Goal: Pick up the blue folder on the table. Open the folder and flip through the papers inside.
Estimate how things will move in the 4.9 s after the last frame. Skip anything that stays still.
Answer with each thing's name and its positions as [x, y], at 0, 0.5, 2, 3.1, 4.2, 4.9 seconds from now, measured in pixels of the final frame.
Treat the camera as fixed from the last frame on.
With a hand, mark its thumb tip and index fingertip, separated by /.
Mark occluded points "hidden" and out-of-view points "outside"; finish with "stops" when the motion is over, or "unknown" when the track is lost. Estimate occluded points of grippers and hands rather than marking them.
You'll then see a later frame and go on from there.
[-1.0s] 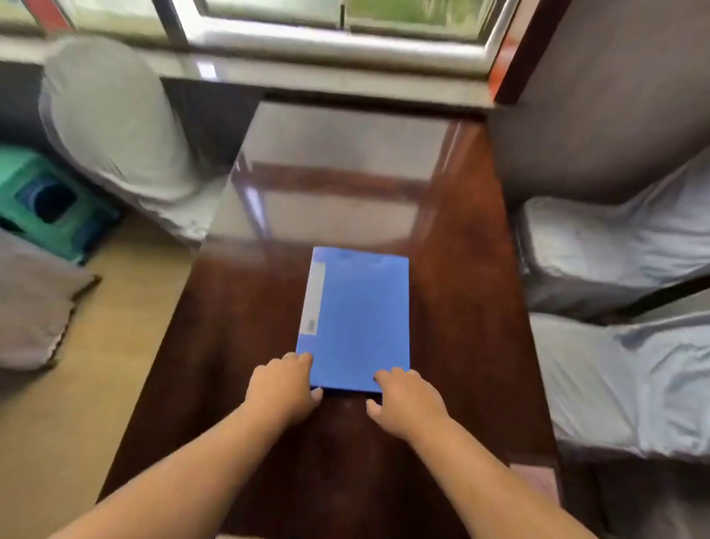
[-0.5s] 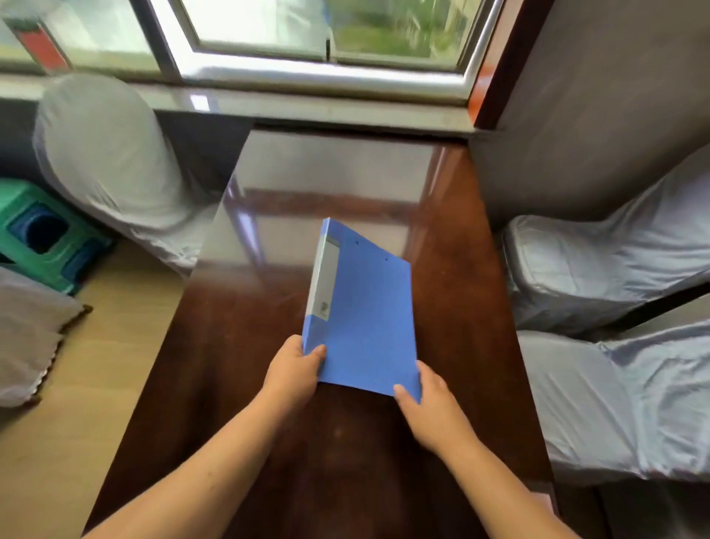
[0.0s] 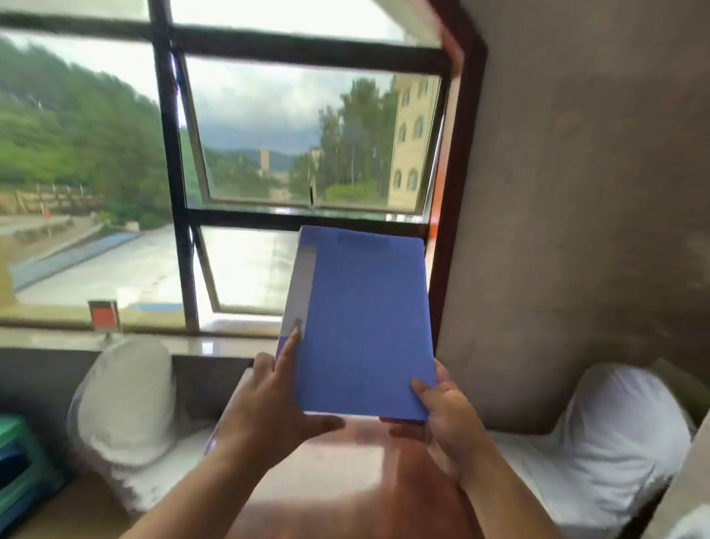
blue folder: [359, 323] [372, 324] [306, 310] [302, 304] [308, 295] [321, 288]
clipped paper menu pages: hidden [405, 348] [379, 306] [353, 302] [324, 289] [337, 274]
left hand: [346, 421]/[295, 323] [306, 369]/[295, 339] [329, 366]/[335, 360] [341, 368]/[329, 353] [272, 349]/[277, 352] [258, 311]/[273, 334]
right hand: [410, 379]/[408, 363] [420, 373]/[414, 364] [437, 352]/[417, 339] [445, 339]/[425, 327] [456, 322]/[435, 318] [469, 330]/[444, 319]

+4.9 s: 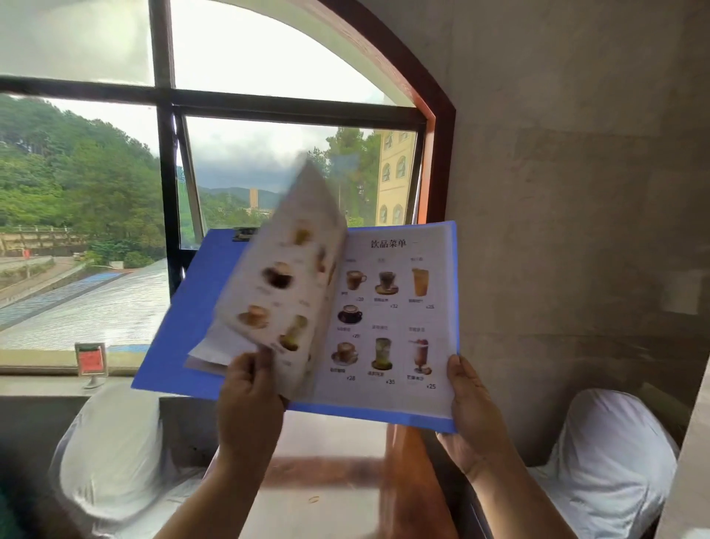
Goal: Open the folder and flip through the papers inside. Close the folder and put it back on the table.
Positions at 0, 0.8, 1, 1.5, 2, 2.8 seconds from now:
blue folder: [316, 325] [318, 317] [384, 314] [360, 316] [346, 429] outside
left hand: [261, 347]/[275, 368] [281, 382]/[282, 375] [325, 394]/[300, 344] [291, 366]/[287, 368] [291, 474]/[288, 473] outside
right hand: [449, 358]/[428, 349] [448, 349]/[428, 340] [438, 365]/[425, 362] [408, 356]/[404, 343] [392, 461]/[388, 452] outside

